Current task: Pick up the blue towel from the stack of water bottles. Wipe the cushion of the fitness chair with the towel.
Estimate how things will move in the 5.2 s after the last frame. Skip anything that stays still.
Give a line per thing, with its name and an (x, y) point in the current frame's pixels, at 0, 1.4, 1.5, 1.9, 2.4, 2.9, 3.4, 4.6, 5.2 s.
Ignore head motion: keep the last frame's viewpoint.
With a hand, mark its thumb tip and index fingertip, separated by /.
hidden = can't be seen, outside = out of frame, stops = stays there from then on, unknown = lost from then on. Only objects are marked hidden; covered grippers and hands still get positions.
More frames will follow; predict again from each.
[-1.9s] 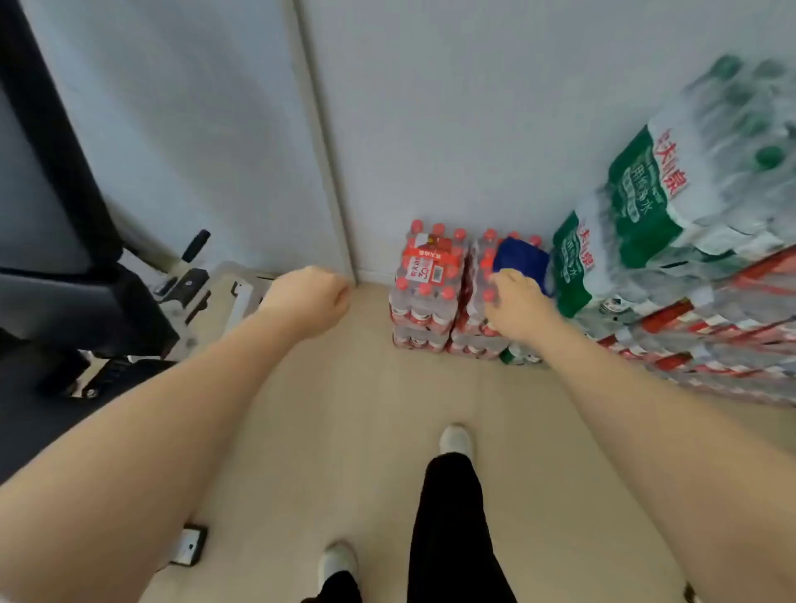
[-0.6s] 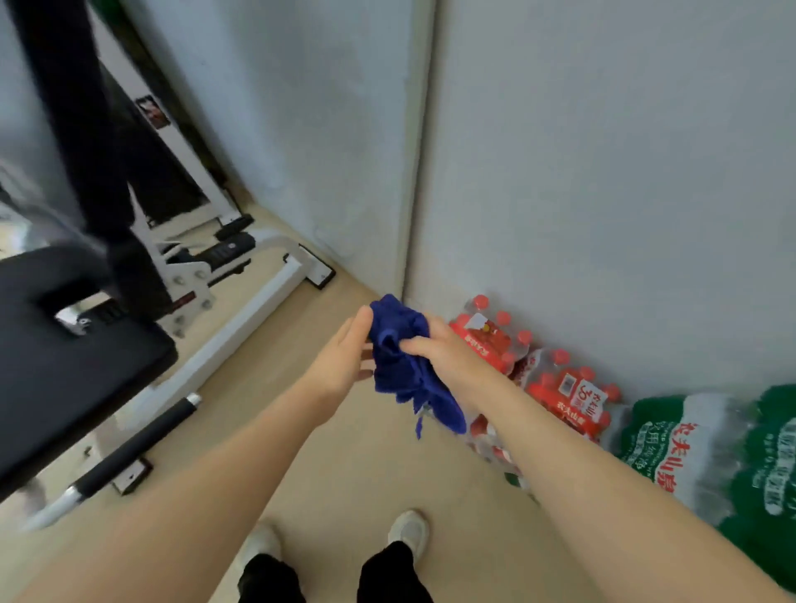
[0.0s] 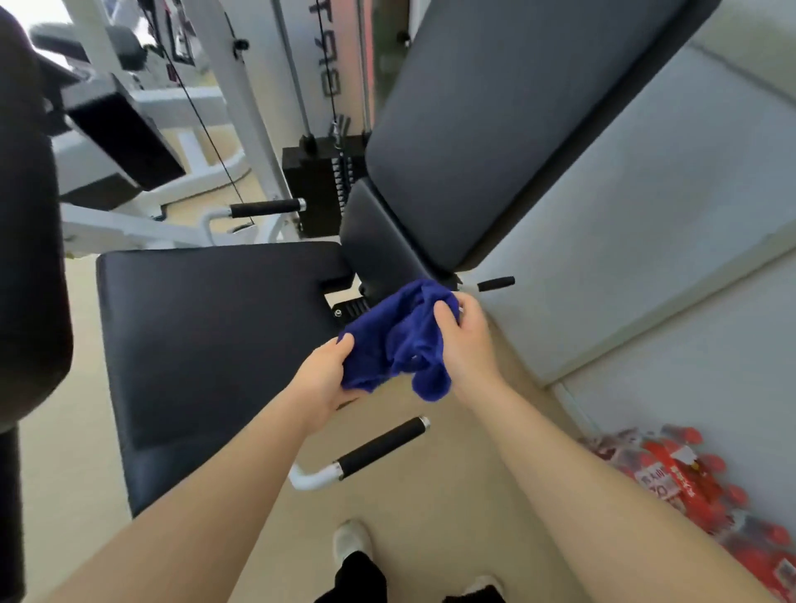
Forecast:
blue towel: (400, 338) (312, 247) (312, 248) (310, 237) (313, 243) (311, 242) (293, 268) (268, 244) (252, 265)
left hand: (351, 336)/(368, 336) (312, 334)/(290, 303) (304, 324)/(282, 288) (300, 311)/(283, 280) (302, 312)/(282, 281) (301, 313)/(282, 281) (300, 313)/(282, 281) (301, 317)/(246, 275) (278, 322)/(219, 307)
right hand: (436, 304)/(431, 298) (330, 269)/(316, 246) (330, 269)/(316, 249) (328, 259)/(316, 234) (331, 264)/(320, 239) (330, 260)/(316, 237) (316, 285)/(287, 271) (288, 252)/(256, 239) (276, 277)/(247, 274)

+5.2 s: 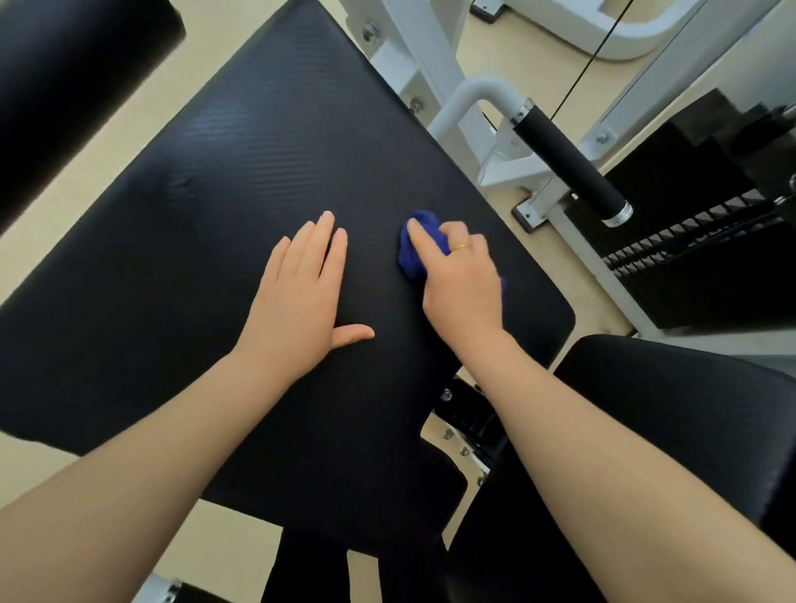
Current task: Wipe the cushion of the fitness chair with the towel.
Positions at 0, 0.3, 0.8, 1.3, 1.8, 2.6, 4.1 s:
blue towel: (422, 242) (446, 201) (448, 195) (451, 173) (426, 155) (371, 134) (295, 24)
left hand: (360, 337)/(327, 234) (343, 322)/(293, 211) (352, 311)/(306, 201) (353, 308)/(305, 199) (344, 261)/(312, 202) (318, 210)/(263, 87) (301, 218)/(200, 91)
right hand: (439, 275)/(418, 227) (467, 228)/(443, 170) (454, 218)/(444, 177) (469, 196)/(456, 141) (446, 173)/(426, 122) (398, 157)/(362, 105) (314, 44)/(291, 22)

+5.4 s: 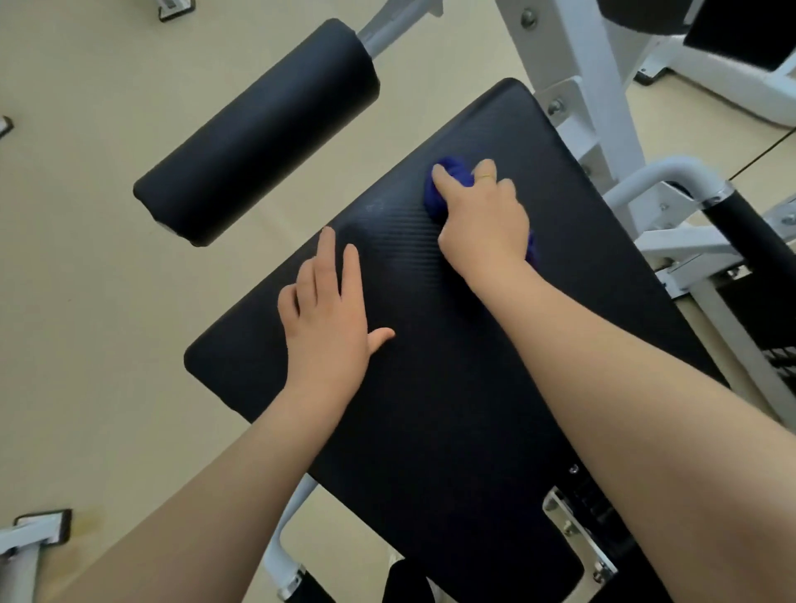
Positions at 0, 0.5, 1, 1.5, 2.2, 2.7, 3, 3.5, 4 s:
blue towel: (446, 187) (406, 226) (397, 248) (358, 252) (366, 220) (394, 283) (464, 284) (496, 300) (495, 358)
left hand: (391, 323)/(345, 240) (388, 324)/(344, 254) (388, 331)/(334, 266) (385, 359)/(291, 295) (376, 371)/(299, 295) (406, 400)/(341, 322) (427, 409)/(367, 321) (440, 431)/(382, 336) (441, 428)/(386, 335)
right hand: (457, 217)/(444, 162) (420, 252)/(397, 198) (414, 285)/(387, 236) (374, 273)/(342, 228) (383, 235)/(358, 198) (415, 318)/(382, 271) (491, 306)/(444, 262) (512, 329)/(485, 273) (507, 389)/(486, 330)

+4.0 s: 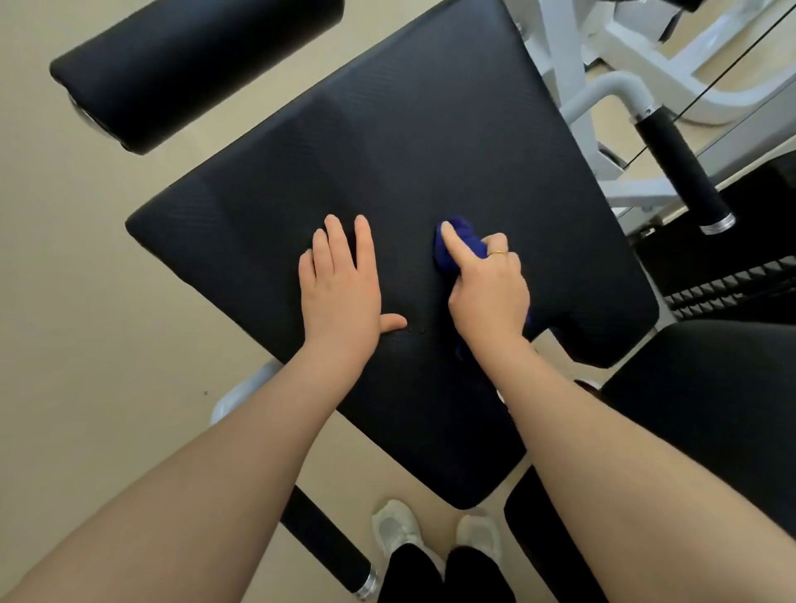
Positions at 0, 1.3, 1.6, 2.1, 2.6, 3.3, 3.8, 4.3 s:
blue towel: (459, 246) (530, 276) (569, 277) (475, 299) (432, 345) (494, 386) (453, 366) (395, 340)
left hand: (407, 312)/(356, 210) (454, 374)/(409, 273) (435, 371)/(394, 274) (416, 360)/(387, 287) (341, 384)/(352, 317) (392, 401)/(382, 322) (376, 375)/(356, 315) (331, 358)/(273, 295)
right hand: (469, 276)/(451, 219) (539, 310)/(526, 244) (564, 305)/(596, 249) (491, 326)/(472, 264) (451, 364)/(418, 309) (494, 415)/(509, 354) (449, 392)/(470, 340) (403, 352)/(407, 312)

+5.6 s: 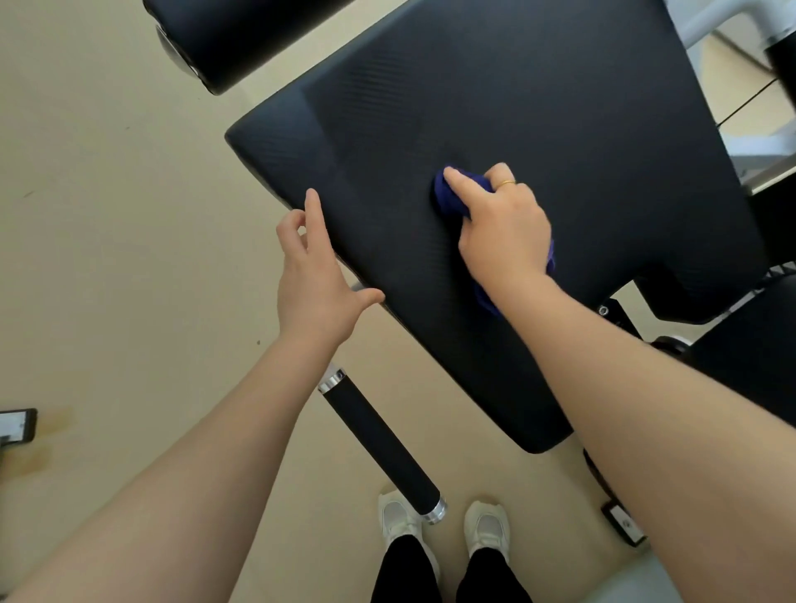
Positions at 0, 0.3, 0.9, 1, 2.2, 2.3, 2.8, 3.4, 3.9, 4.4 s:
blue towel: (459, 194) (384, 235) (419, 152) (384, 181) (412, 132) (465, 88) (463, 55) (349, 96) (332, 76) (312, 78)
left hand: (384, 288)/(310, 186) (384, 290)/(302, 179) (367, 261)/(294, 175) (345, 235)/(275, 159) (368, 226)/(287, 132) (376, 203)/(281, 135) (355, 154)/(231, 137) (358, 152)/(233, 134) (359, 162)/(237, 135) (231, 178)/(245, 167)
right hand: (482, 207)/(462, 161) (408, 263)/(387, 224) (444, 159)/(419, 115) (398, 203)/(375, 167) (434, 137)/(401, 114) (482, 92)/(458, 61) (486, 60)/(466, 27) (365, 106)/(335, 75) (355, 83)/(332, 59) (324, 65)/(312, 53)

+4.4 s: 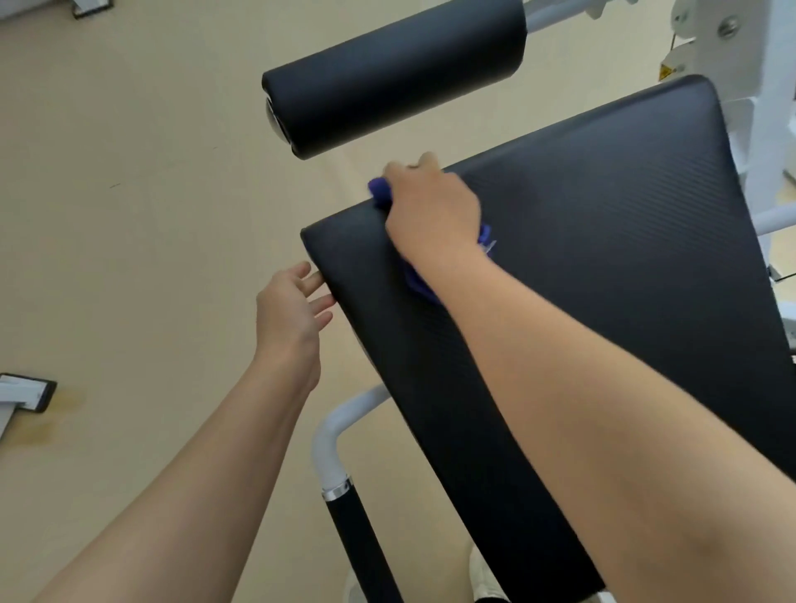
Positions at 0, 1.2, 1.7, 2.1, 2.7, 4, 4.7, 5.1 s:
blue towel: (392, 201) (489, 383) (475, 438) (446, 509) (361, 389) (281, 252) (344, 204) (366, 202)
left hand: (297, 281)/(311, 263) (298, 314)/(339, 313) (317, 351)/(361, 345) (284, 384)/(335, 381) (307, 381)/(331, 364) (276, 304)/(290, 280) (351, 285)/(309, 243) (346, 283)/(312, 226)
right hand: (405, 195)/(398, 179) (445, 447)/(417, 436) (478, 537)/(482, 541) (488, 559)/(470, 554) (396, 415)/(389, 422) (317, 275)/(298, 269) (348, 199)/(345, 176) (379, 189)/(376, 173)

